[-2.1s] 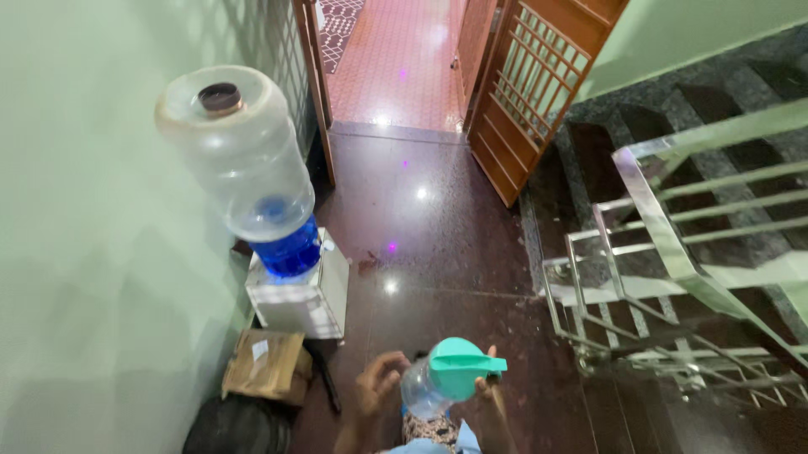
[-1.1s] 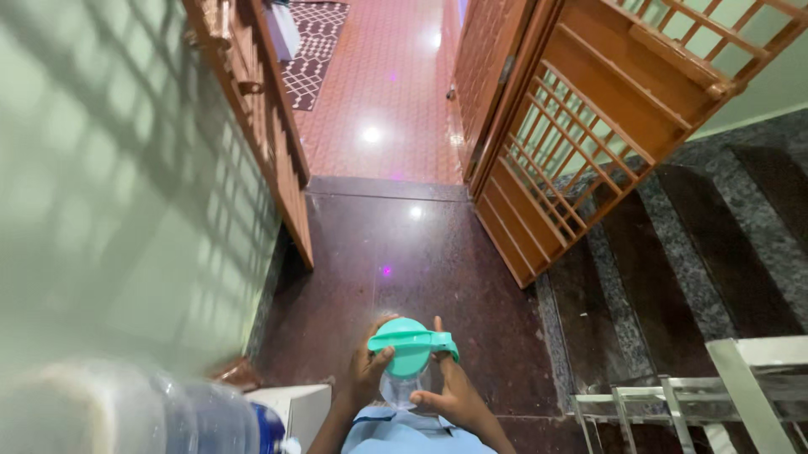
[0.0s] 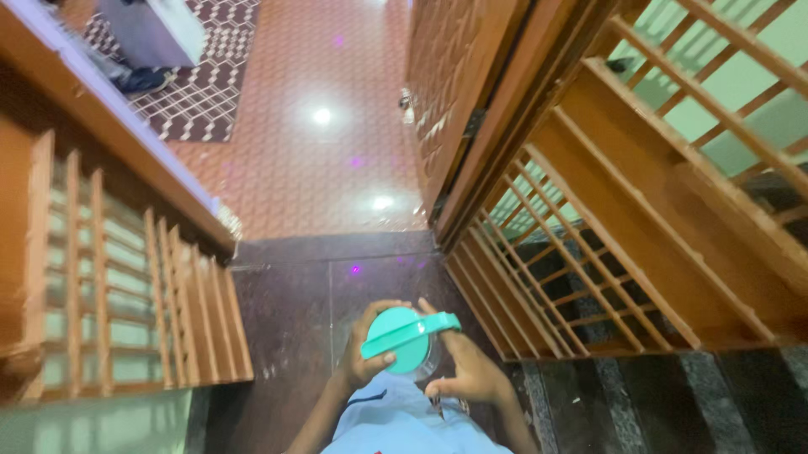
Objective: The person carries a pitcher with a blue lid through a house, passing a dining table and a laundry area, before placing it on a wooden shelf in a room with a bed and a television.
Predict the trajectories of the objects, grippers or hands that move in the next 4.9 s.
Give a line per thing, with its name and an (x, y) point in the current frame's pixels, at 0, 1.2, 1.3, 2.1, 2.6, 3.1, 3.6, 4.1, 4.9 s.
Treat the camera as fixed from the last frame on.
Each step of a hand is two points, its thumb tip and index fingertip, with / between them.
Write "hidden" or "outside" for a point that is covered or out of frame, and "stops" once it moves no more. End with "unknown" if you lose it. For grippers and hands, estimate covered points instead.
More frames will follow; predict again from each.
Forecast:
clear plastic pitcher with turquoise lid: (403, 344) (391, 11) outside outside outside outside outside outside outside
left hand: (394, 355)/(397, 303) (381, 1)/outside outside outside outside outside outside outside outside
right hand: (429, 395)/(426, 306) (384, 23)/(411, 3) outside outside outside outside outside outside outside

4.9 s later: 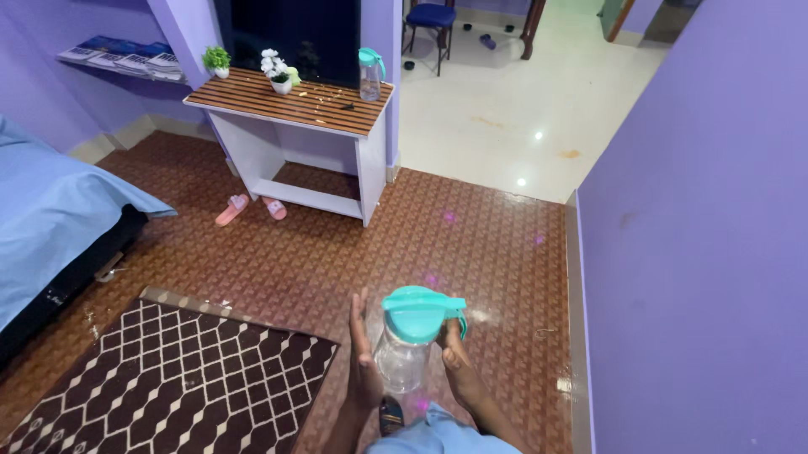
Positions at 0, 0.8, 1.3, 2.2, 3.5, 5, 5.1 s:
clear plastic pitcher with turquoise lid: (408, 335) (300, 134) (291, 68) (279, 16) (247, 12) (201, 19) (201, 19)
left hand: (357, 356)/(345, 287) (271, 123)/(257, 119) (230, 60)/(221, 61) (275, 40)/(280, 38) (241, 21)/(247, 26) (192, 30)/(211, 38) (193, 31)/(212, 39)
right hand: (449, 349)/(449, 299) (324, 152)/(334, 133) (320, 56)/(313, 64) (256, 7)/outside (237, 18)/outside (188, 14)/(196, 1) (187, 14)/outside

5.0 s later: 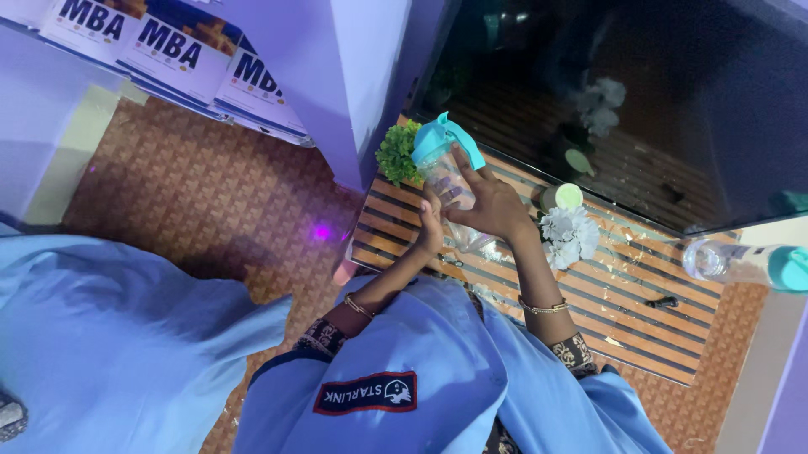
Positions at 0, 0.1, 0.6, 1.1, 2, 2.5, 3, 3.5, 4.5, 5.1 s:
clear plastic pitcher with turquoise lid: (451, 180) (452, 180) (448, 181) (446, 191) (441, 193) (440, 200) (432, 205) (431, 209) (424, 203) (427, 199)
left hand: (421, 201)/(438, 173) (419, 199)/(440, 174) (442, 194)/(429, 170) (454, 200)/(407, 177) (447, 205)/(411, 163) (440, 208)/(406, 171) (424, 202)/(395, 181) (422, 199)/(400, 185) (418, 201)/(425, 187) (419, 195)/(426, 178)
right hand: (446, 220)/(456, 144) (445, 220)/(456, 144) (448, 222)/(452, 150) (446, 234)/(451, 157) (432, 238)/(449, 165) (437, 244)/(448, 178) (429, 261)/(439, 194) (446, 300)/(444, 208) (440, 269)/(435, 216) (448, 260)/(440, 217)

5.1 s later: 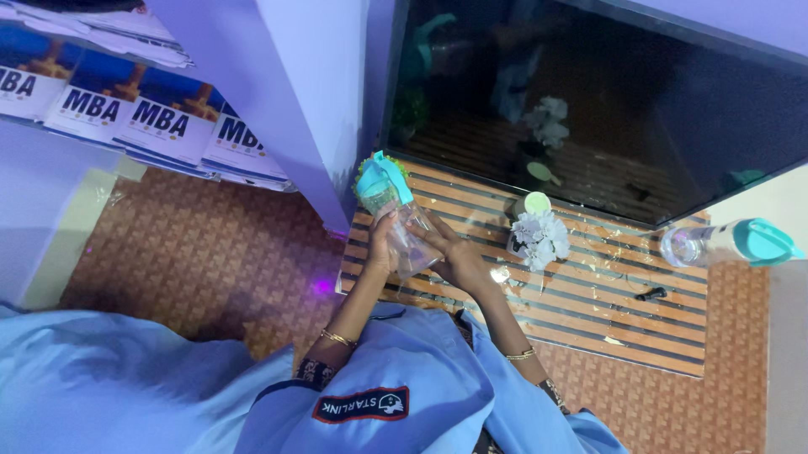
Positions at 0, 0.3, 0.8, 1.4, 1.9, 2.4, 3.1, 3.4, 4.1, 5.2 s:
clear plastic pitcher with turquoise lid: (396, 216) (402, 212) (400, 210) (390, 212) (400, 215) (525, 263) (582, 295) (623, 305) (805, 448) outside
left hand: (390, 214)/(396, 200) (399, 210)/(404, 195) (402, 212)/(406, 195) (389, 214)/(394, 199) (394, 218)/(397, 199) (521, 277)/(523, 241) (580, 290)/(584, 278) (624, 306)/(620, 285) outside outside
right hand: (423, 268)/(407, 226) (422, 270)/(418, 222) (427, 267)/(412, 226) (419, 269)/(417, 235) (431, 271)/(437, 239) (511, 312)/(554, 258) (583, 337)/(613, 295) (633, 357)/(657, 311) outside/(757, 438) outside

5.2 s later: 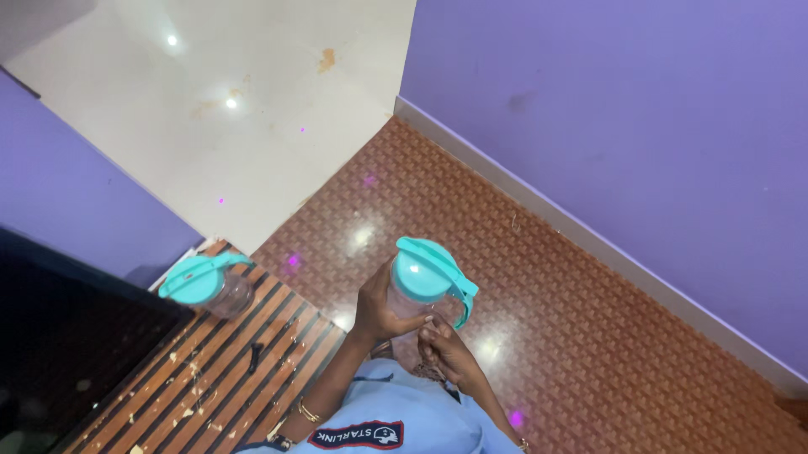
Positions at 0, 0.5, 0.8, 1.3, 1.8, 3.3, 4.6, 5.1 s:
clear plastic pitcher with turquoise lid: (419, 296) (366, 188) (358, 213) (323, 126) (273, 62) outside outside outside
left hand: (430, 316)/(399, 256) (391, 207)/(348, 172) (357, 216)/(324, 182) (303, 136)/(264, 111) (230, 73)/(212, 53) outside outside outside
right hand: (424, 330)/(422, 319) (535, 231)/(527, 237) (415, 207)/(394, 216) (384, 119)/(353, 140) (334, 54)/(307, 69) outside outside outside

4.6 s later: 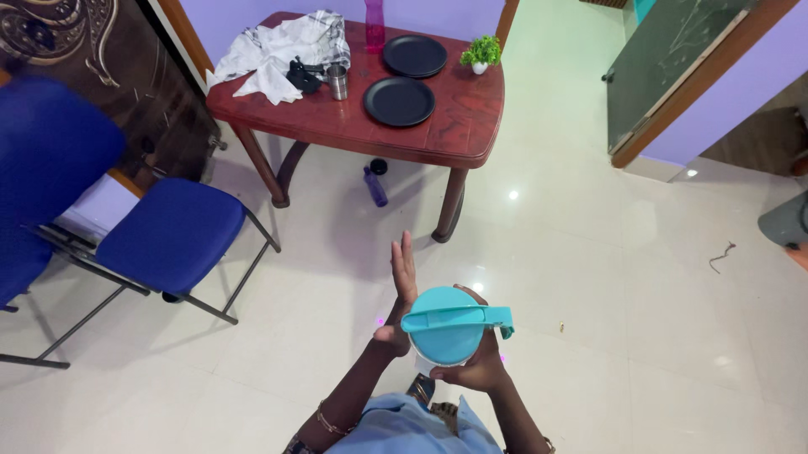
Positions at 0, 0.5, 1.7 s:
clear plastic pitcher with turquoise lid: (447, 332) (578, 296) (564, 103)
left hand: (373, 337)/(392, 241) (380, 240)/(372, 177) (545, 101)/(531, 94)
right hand: (431, 375)/(462, 291) (556, 308)/(592, 289) (557, 103)/(573, 81)

